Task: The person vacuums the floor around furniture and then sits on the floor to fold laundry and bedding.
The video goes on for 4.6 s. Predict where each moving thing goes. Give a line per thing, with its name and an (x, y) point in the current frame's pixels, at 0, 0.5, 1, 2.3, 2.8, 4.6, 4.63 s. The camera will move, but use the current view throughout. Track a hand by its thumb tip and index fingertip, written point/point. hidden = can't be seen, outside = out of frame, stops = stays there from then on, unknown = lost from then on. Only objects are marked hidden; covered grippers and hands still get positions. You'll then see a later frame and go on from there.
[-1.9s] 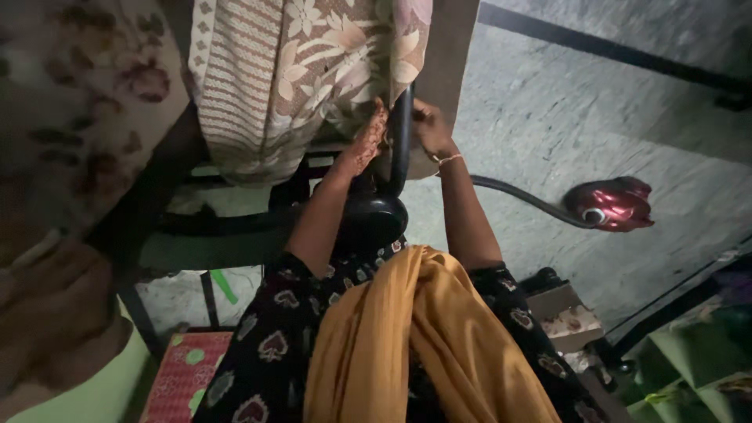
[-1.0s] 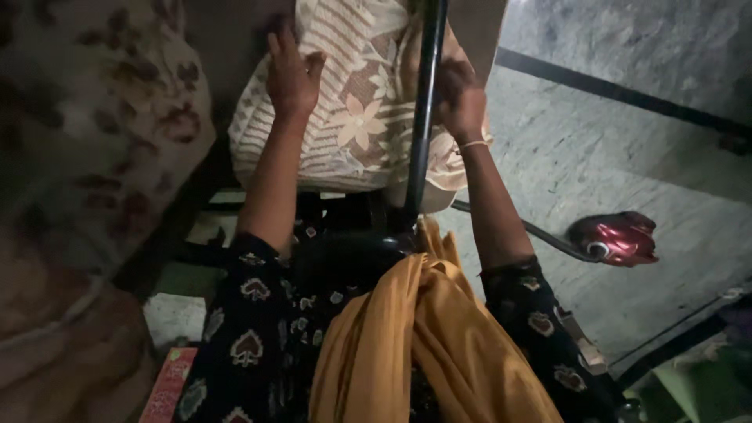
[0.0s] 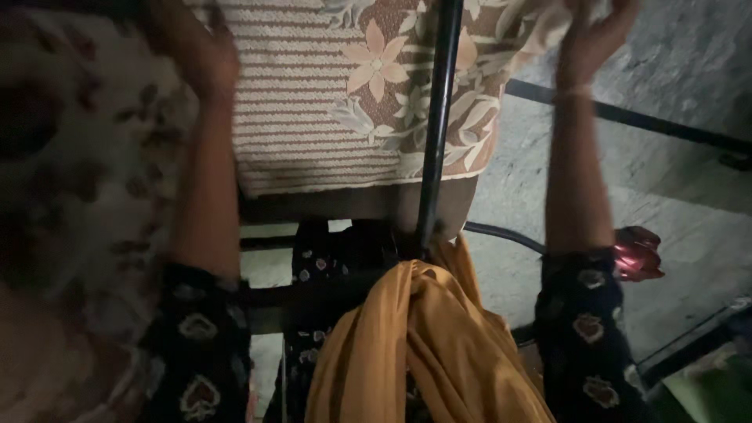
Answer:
striped floral seat cover: (364, 82) (361, 85) (360, 101) (329, 178) (325, 187) stops
left hand: (217, 18)/outside (282, 192)/(276, 175) (265, 211)/(266, 202) outside outside outside outside
right hand: (576, 24)/(610, 2) (445, 181)/(457, 155) (444, 216)/(443, 201) (274, 400)/(281, 381) outside unknown

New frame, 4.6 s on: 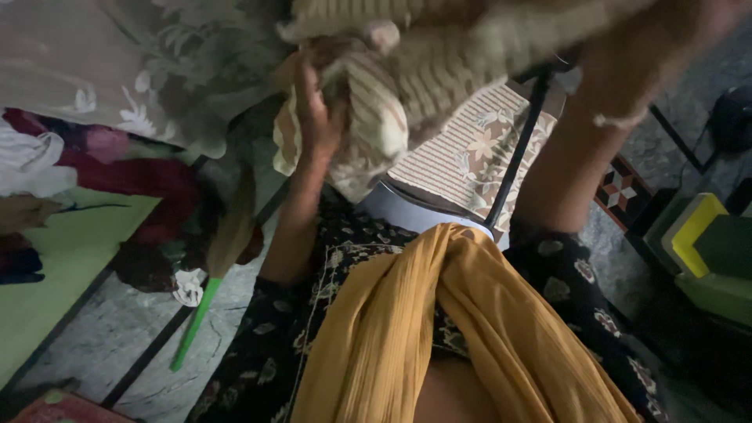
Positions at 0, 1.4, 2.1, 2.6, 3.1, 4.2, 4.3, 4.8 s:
striped cream and peach cloth: (470, 53) (496, 219) (486, 181) (498, 187) (489, 229) (461, 220) (463, 219) (472, 249)
beige floral striped cloth: (350, 112) (443, 62) (496, 95) (496, 95) (496, 95) (455, 121) (460, 123) (548, 213)
small lavender cloth: (358, 17) (358, 17) (358, 17) hidden hidden (466, 186) (466, 186) hidden
left hand: (344, 82)/(320, 49) (420, 41)/(420, 20) (416, 37)/(408, 17) unknown
right hand: (574, 8)/outside (519, 229)/(534, 209) (530, 186)/(521, 176) (560, 212)/(551, 188) (537, 238)/(532, 233) (485, 240)/(488, 234) (486, 238)/(492, 230) (477, 253)/(491, 243)

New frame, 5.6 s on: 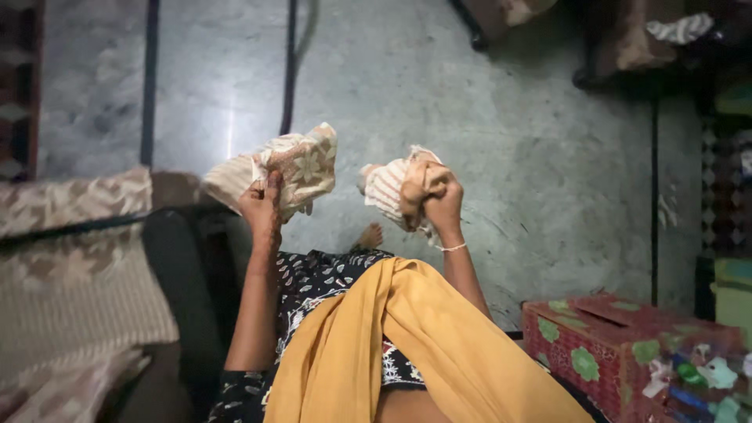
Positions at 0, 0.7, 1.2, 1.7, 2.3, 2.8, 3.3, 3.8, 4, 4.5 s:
striped cream and peach cloth: (402, 190) (504, 134) (562, 29) outside (676, 4) stops
beige floral striped cloth: (282, 170) (439, 75) outside outside outside outside outside stops
red floral sheet: (671, 75) (671, 75) (671, 75) (671, 75) (671, 75) outside outside outside outside outside
left hand: (277, 173)/(282, 183) (437, 55)/(429, 72) outside outside outside outside outside outside outside outside
right hand: (429, 186)/(427, 176) (523, 142)/(531, 131) (566, 40)/(586, 34) outside outside outside outside outside outside outside

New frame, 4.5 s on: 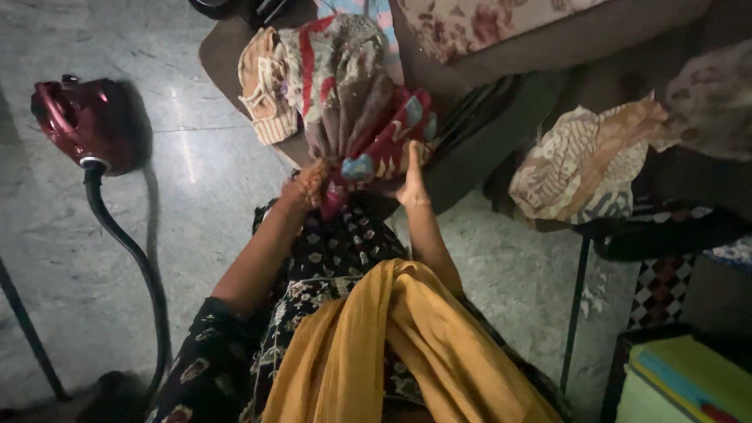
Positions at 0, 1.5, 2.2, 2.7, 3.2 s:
red floral sheet: (358, 106) (356, 345) (206, 416) (199, 351) (34, 294)
left hand: (333, 162)/(340, 166) outside outside outside outside
right hand: (407, 146)/(392, 148) outside outside outside outside

